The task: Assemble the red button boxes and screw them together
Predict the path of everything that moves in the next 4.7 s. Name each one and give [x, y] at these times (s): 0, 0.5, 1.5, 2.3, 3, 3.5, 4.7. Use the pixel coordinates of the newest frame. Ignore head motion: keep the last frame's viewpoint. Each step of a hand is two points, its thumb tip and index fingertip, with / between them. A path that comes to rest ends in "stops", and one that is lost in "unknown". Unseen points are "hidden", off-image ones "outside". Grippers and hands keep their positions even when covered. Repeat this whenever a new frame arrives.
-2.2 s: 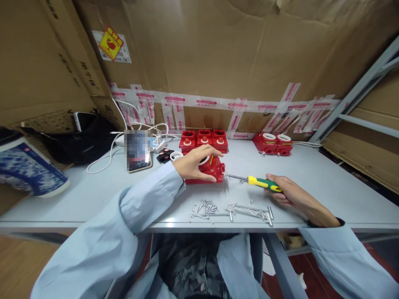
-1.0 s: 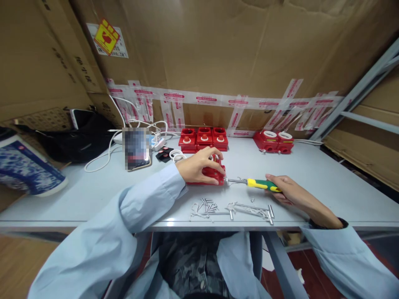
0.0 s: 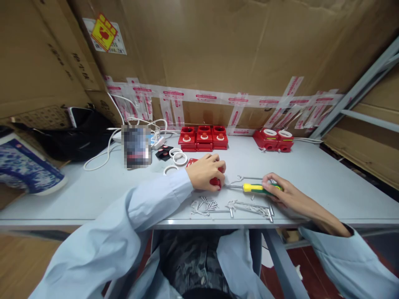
green and yellow screwdriver: [254, 189] [254, 188] [255, 187] [285, 177] [268, 167] [253, 167] [262, 152]
red button box with white ring: [209, 176] [209, 176] [209, 175] [208, 169] [233, 173] [233, 172] [254, 150]
left hand: [218, 187]/[221, 187] [218, 187]/[220, 186] [219, 189]/[221, 186] [218, 180]/[220, 175] [242, 182]/[244, 179] [236, 176]/[245, 170] [192, 165]/[196, 160]
right hand: [262, 185]/[266, 189] [260, 185]/[264, 188] [262, 173]/[271, 188] [276, 181]/[273, 176] [255, 173]/[253, 166] [241, 185]/[239, 152] [252, 154]/[263, 145]

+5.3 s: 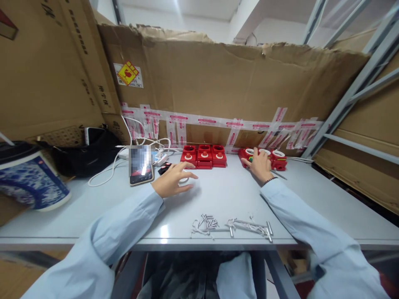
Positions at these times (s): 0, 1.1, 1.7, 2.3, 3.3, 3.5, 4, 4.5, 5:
green and yellow screwdriver: [251, 160] [225, 156] [238, 178] [235, 173] hidden hidden [244, 191] stops
red button box cover: [219, 154] [219, 154] [223, 176] [213, 186] [222, 174] [230, 169] [235, 163] [245, 156] [240, 163]
red button box base: [219, 164] [219, 164] [224, 190] [214, 199] [212, 199] [212, 199] [212, 195] [204, 181] [207, 197]
left hand: [192, 186]/[197, 180] [190, 183]/[193, 178] [201, 187]/[209, 173] [210, 202]/[213, 175] [220, 192]/[219, 161] [211, 184]/[213, 157] [213, 184]/[205, 183] [205, 168]/[206, 170] [203, 171]/[206, 171]
right hand: [244, 157]/[255, 150] [221, 164]/[221, 150] [242, 183]/[223, 173] [229, 177]/[226, 168] [217, 190]/[213, 172] [223, 181]/[221, 167] [230, 169]/[231, 164] [241, 158]/[240, 156] [238, 161]/[232, 159]

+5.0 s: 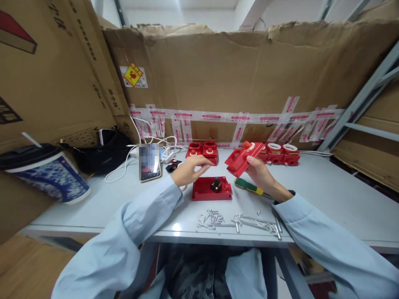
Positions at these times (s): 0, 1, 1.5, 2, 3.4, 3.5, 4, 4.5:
red button box cover: [245, 158] [234, 169] [233, 170] [234, 170] [238, 173] stops
left hand: [209, 167]/[211, 167] [219, 178]/[221, 160] [222, 178]/[223, 160] [223, 182]/[223, 163] [225, 189]/[225, 166] stops
right hand: [244, 156]/[238, 155] [231, 179]/[226, 164] [229, 183]/[226, 164] [229, 187]/[228, 158] [226, 190]/[230, 166] [226, 190]/[230, 166] [226, 189]/[230, 166] [225, 189]/[234, 166]

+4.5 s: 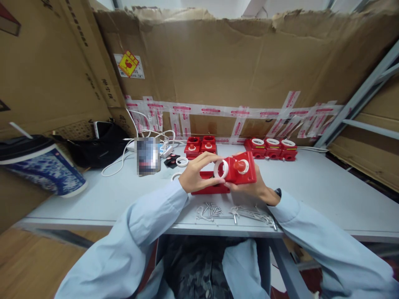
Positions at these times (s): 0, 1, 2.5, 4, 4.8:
left hand: [224, 182]/[225, 160] [225, 181]/[228, 158] [220, 170]/[223, 157] [224, 183]/[231, 164] [223, 183]/[232, 166]
right hand: [224, 183]/[233, 160] [228, 177]/[226, 166] [226, 178]/[224, 164] [233, 166]/[226, 164] [233, 165]/[228, 164]

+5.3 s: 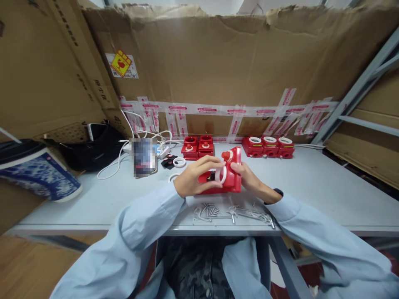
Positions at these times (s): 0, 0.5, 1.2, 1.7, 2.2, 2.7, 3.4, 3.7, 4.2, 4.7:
red button box cover: [231, 169] [231, 169] [232, 174] [239, 182] [229, 181] [215, 163] [225, 153] [225, 154] [224, 155] [234, 148]
white plastic ring: [221, 174] [222, 171] [222, 177] [233, 187] [235, 187] [219, 158] [230, 148] [228, 150] [228, 151] [237, 143]
black square plate with red dot: hidden hidden hidden hidden hidden hidden [168, 160] [168, 159] [167, 157] [214, 175]
left hand: [223, 187]/[227, 167] [221, 182]/[231, 164] [224, 191]/[231, 168] [230, 198]/[243, 179] [221, 191]/[228, 163] [214, 177]/[212, 153] [170, 162]/[170, 157] [172, 160]/[168, 159] [164, 154]/[166, 154] [212, 173]/[214, 172]
right hand: [228, 161]/[221, 167] [230, 156]/[219, 164] [231, 169]/[222, 168] [228, 162]/[221, 181] [237, 154]/[225, 185] [224, 180]/[225, 148] [227, 166]/[237, 146] [226, 167]/[236, 147] [226, 168]/[234, 148] [232, 159]/[246, 141]

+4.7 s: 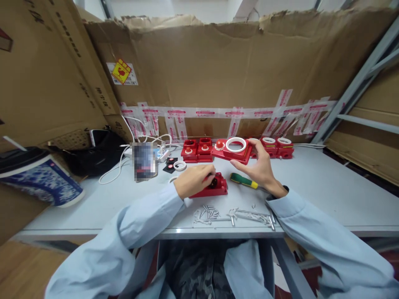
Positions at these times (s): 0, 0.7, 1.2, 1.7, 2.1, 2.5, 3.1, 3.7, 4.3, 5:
red button box cover: [233, 149] [233, 149] [232, 150] [231, 150] [232, 151] [233, 151] [233, 151] [232, 150] [232, 150] [215, 163]
white plastic ring: [236, 145] [237, 144] [236, 145] [235, 145] [236, 145] [235, 145] [235, 145] [234, 145] [235, 145] [221, 156]
left hand: [212, 175]/[213, 174] [214, 184]/[215, 167] [213, 185]/[216, 166] [213, 184]/[216, 167] [203, 168]/[205, 159] [174, 181]/[174, 173] [166, 175]/[169, 167] [214, 181]/[214, 171] [215, 181]/[215, 171] [208, 170]/[205, 153]
right hand: [231, 161]/[244, 142] [232, 161]/[244, 142] [230, 162]/[242, 143] [230, 162]/[242, 143] [231, 162]/[243, 142] [233, 161]/[244, 141] [233, 161]/[244, 141] [232, 161]/[244, 141] [232, 161]/[243, 141] [221, 173]/[225, 154]

